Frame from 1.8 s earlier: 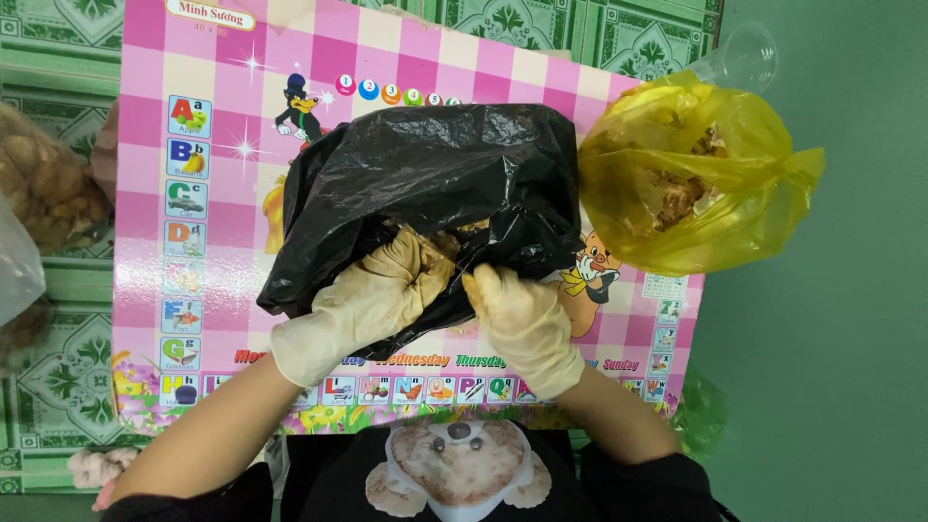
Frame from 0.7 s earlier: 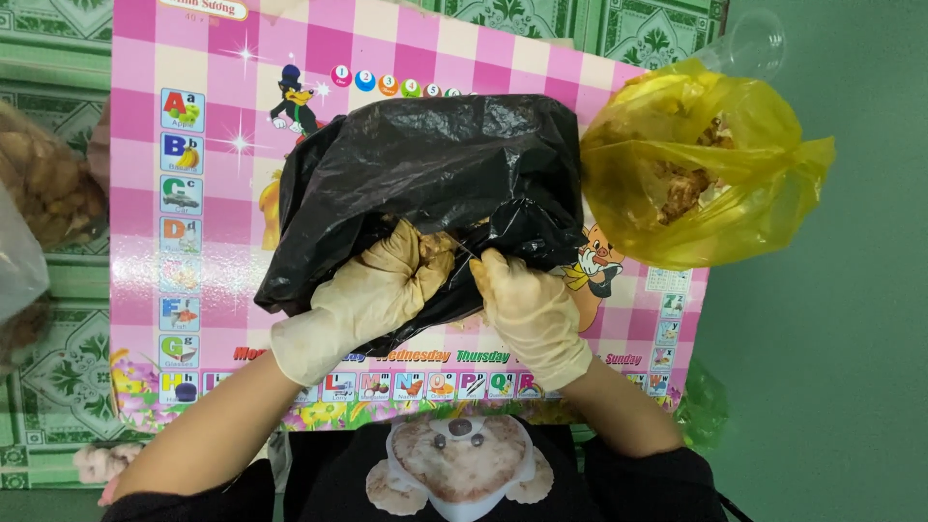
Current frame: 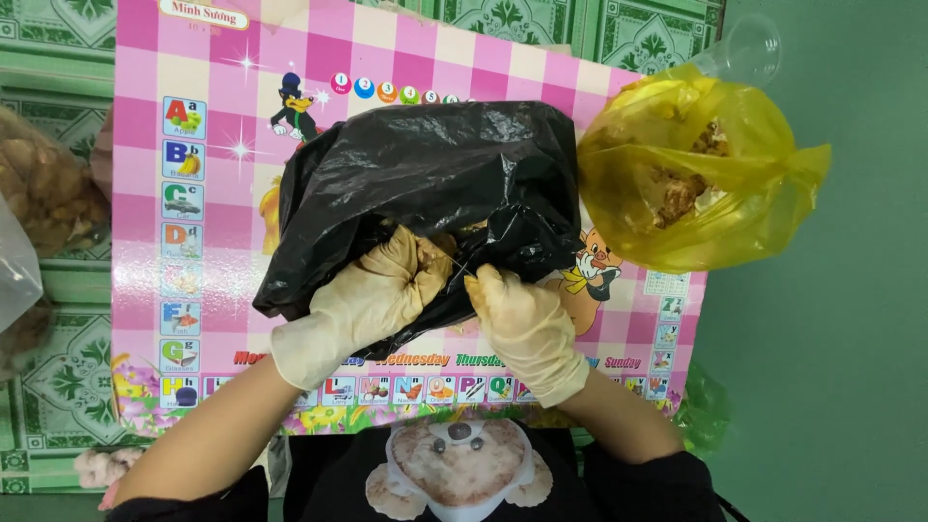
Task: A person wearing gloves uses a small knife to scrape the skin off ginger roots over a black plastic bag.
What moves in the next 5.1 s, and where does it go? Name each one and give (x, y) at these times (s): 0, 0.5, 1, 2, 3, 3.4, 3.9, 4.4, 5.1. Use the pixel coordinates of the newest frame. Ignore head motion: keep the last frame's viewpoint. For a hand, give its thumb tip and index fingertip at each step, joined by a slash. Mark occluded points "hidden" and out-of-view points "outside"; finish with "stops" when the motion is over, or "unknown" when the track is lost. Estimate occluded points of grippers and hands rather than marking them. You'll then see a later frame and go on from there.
small knife with orange handle: (458, 267) (463, 258) (464, 253) (443, 266) (431, 257) (476, 257) (437, 287) (440, 285) (461, 264)
piece of ginger root: (431, 257) (433, 256) (434, 256) (435, 266) (432, 266) (429, 259) (430, 272) stops
left hand: (405, 215)/(400, 211) (408, 227)/(414, 218) (418, 234)/(436, 221) (416, 264)/(433, 239) (414, 257)/(430, 244) (405, 237)/(420, 232) (430, 282)/(443, 246) (441, 310)/(451, 256) (446, 298)/(448, 271)
right hand: (481, 280)/(484, 271) (477, 278)/(480, 265) (482, 275)/(491, 269) (479, 298)/(478, 245) (468, 288)/(455, 250) (478, 282)/(466, 242) (465, 322)/(456, 261) (467, 297)/(449, 254) (471, 296)/(461, 247)

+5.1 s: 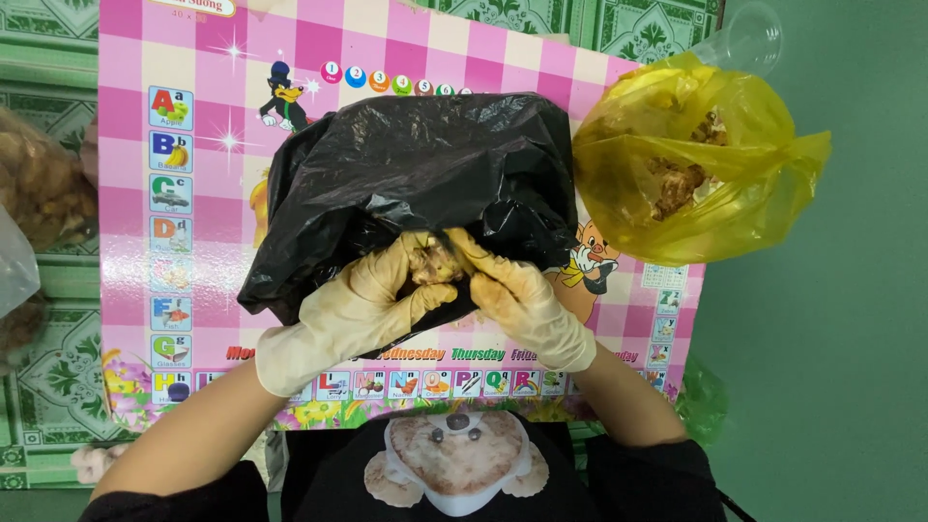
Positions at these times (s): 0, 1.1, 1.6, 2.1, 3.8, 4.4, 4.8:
small knife with orange handle: (458, 257) (477, 241) (428, 277) (436, 302) (409, 299) (437, 259) (458, 235)
piece of ginger root: (432, 264) (425, 256) (425, 266) (425, 282) (415, 276) (424, 272) (419, 269)
left hand: (442, 291)/(445, 264) (398, 242)/(411, 222) (424, 286)/(450, 251) (367, 244)/(421, 251) (364, 257)/(409, 244) (349, 233)/(401, 217) (355, 255)/(399, 235)
right hand: (468, 289)/(457, 240) (486, 267)/(477, 217) (466, 300)/(456, 239) (472, 327)/(456, 263) (453, 308)/(432, 272) (479, 273)/(452, 263) (497, 260)/(463, 247)

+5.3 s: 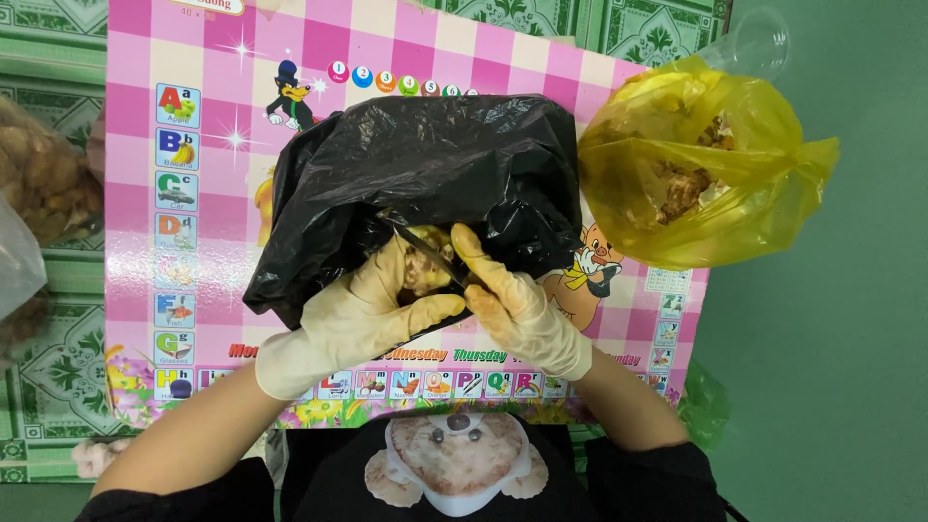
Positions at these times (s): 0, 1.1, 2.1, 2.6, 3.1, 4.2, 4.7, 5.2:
small knife with orange handle: (439, 261) (436, 259) (434, 325) (429, 307) (427, 313) (404, 310) (441, 287) (407, 317)
piece of ginger root: (425, 270) (420, 274) (428, 288) (421, 276) (430, 282) (427, 272) (417, 260) (424, 279)
left hand: (430, 303)/(445, 274) (447, 315)/(456, 260) (423, 320)/(443, 262) (437, 298)/(425, 262) (404, 269)/(429, 243) (429, 248)/(408, 255) (423, 233)/(404, 242) (427, 291)/(415, 273)
right hand: (478, 288)/(462, 232) (472, 287)/(451, 253) (471, 334)/(457, 270) (466, 324)/(456, 265) (462, 327)/(458, 260) (455, 314)/(438, 287) (456, 311)/(444, 264) (448, 318)/(434, 275)

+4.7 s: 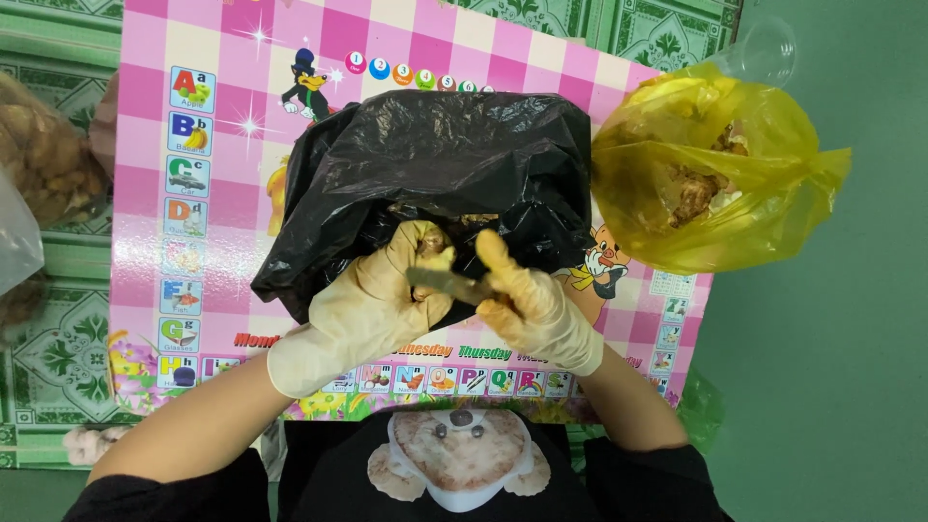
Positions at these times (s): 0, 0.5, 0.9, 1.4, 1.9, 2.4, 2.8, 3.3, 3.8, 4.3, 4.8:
small knife with orange handle: (454, 286) (420, 314) (415, 304) (472, 232) (429, 305) (426, 312) (422, 295) (460, 251) (436, 301) (435, 312) (438, 317)
piece of ginger root: (432, 258) (437, 277) (440, 275) (433, 269) (440, 272) (444, 278) (446, 272) (441, 282) (445, 271) (447, 279) (453, 285)
left hand: (439, 231)/(420, 239) (439, 289)/(428, 271) (437, 276)/(438, 272) (445, 277)/(433, 237) (436, 254)/(466, 230) (469, 348)/(469, 244) (461, 336)/(460, 249) (462, 337)/(447, 261) (468, 337)/(464, 262) (467, 345)/(467, 271) (478, 350)/(479, 276)
right hand: (468, 310)/(459, 263) (460, 317)/(448, 273) (463, 310)/(451, 282) (502, 277)/(490, 244) (472, 323)/(474, 257) (471, 326)/(459, 278) (476, 314)/(461, 272) (486, 288)/(480, 247) (480, 320)/(472, 255) (488, 324)/(480, 260) (494, 329)/(485, 266)

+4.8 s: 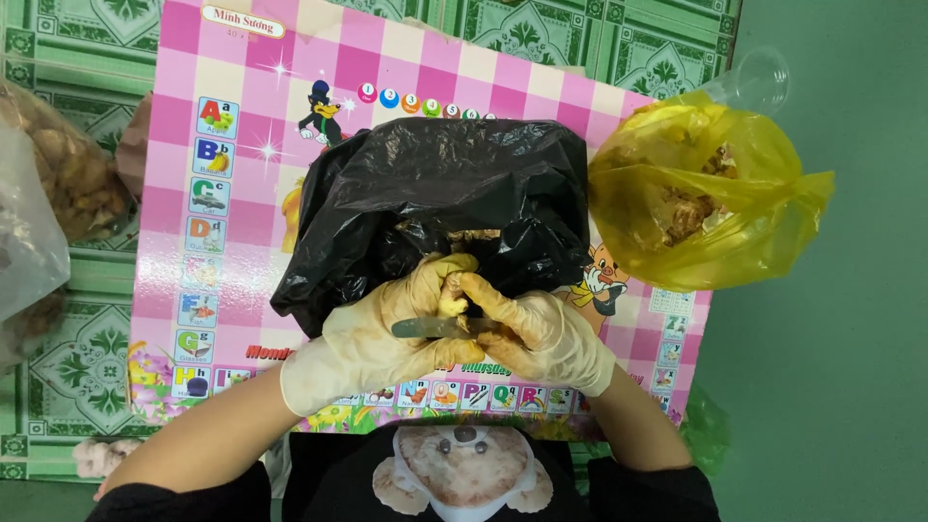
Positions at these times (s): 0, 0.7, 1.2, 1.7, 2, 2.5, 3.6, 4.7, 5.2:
small knife with orange handle: (439, 328) (439, 332) (432, 310) (435, 306) (433, 316) (433, 322) (445, 316) (466, 264) (459, 256)
piece of ginger root: (452, 296) (452, 297) (447, 282) (440, 278) (444, 287) (446, 293) (450, 292) (437, 292) (399, 261)
left hand: (476, 358)/(477, 287) (474, 316)/(473, 282) (468, 335)/(457, 300) (474, 328)/(441, 287) (477, 344)/(443, 297) (476, 358)/(451, 303) (471, 351)/(470, 296) (471, 327)/(439, 293) (446, 279)/(420, 258)
right hand: (493, 340)/(484, 279) (493, 344)/(480, 290) (487, 324)/(462, 290) (481, 324)/(475, 281) (484, 327)/(478, 278) (477, 340)/(476, 278) (486, 331)/(469, 290) (480, 321)/(471, 314) (489, 261)/(492, 284)

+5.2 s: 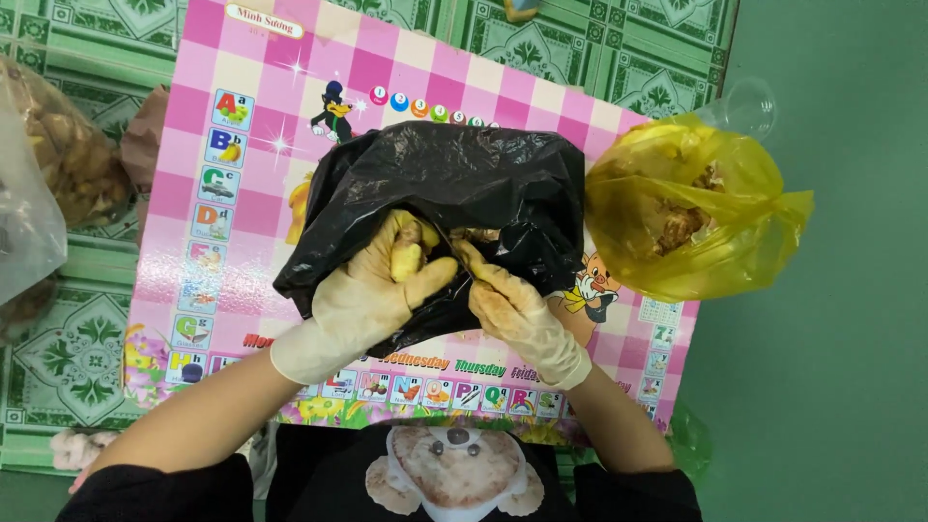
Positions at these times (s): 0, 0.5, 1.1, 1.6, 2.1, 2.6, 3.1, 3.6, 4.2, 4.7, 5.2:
small knife with orange handle: (460, 257) (451, 287) (458, 282) (473, 278) (443, 306) (440, 310) (430, 334) (422, 316) (431, 326) (422, 311) (473, 264)
piece of ginger root: (406, 252) (379, 244) (384, 242) (395, 245) (437, 275) (441, 283) (440, 308) (443, 297) (437, 302) (438, 295) (433, 288)
left hand: (451, 271)/(426, 251) (442, 242)/(436, 247) (426, 250)/(431, 258) (435, 253)/(432, 241) (453, 252)/(430, 251) (446, 335)/(463, 253) (467, 364)/(498, 298) (456, 282)/(482, 295) (453, 288)/(475, 293) (443, 272)/(451, 277) (469, 339)/(480, 248)
right hand: (488, 262)/(490, 285) (523, 275)/(465, 247) (487, 281)/(485, 271) (484, 300)/(485, 267) (477, 320)/(474, 288) (470, 324)/(471, 287) (476, 340)/(464, 305) (475, 329)/(462, 304) (479, 325)/(465, 294) (481, 324)/(465, 299) (495, 292)/(478, 283)

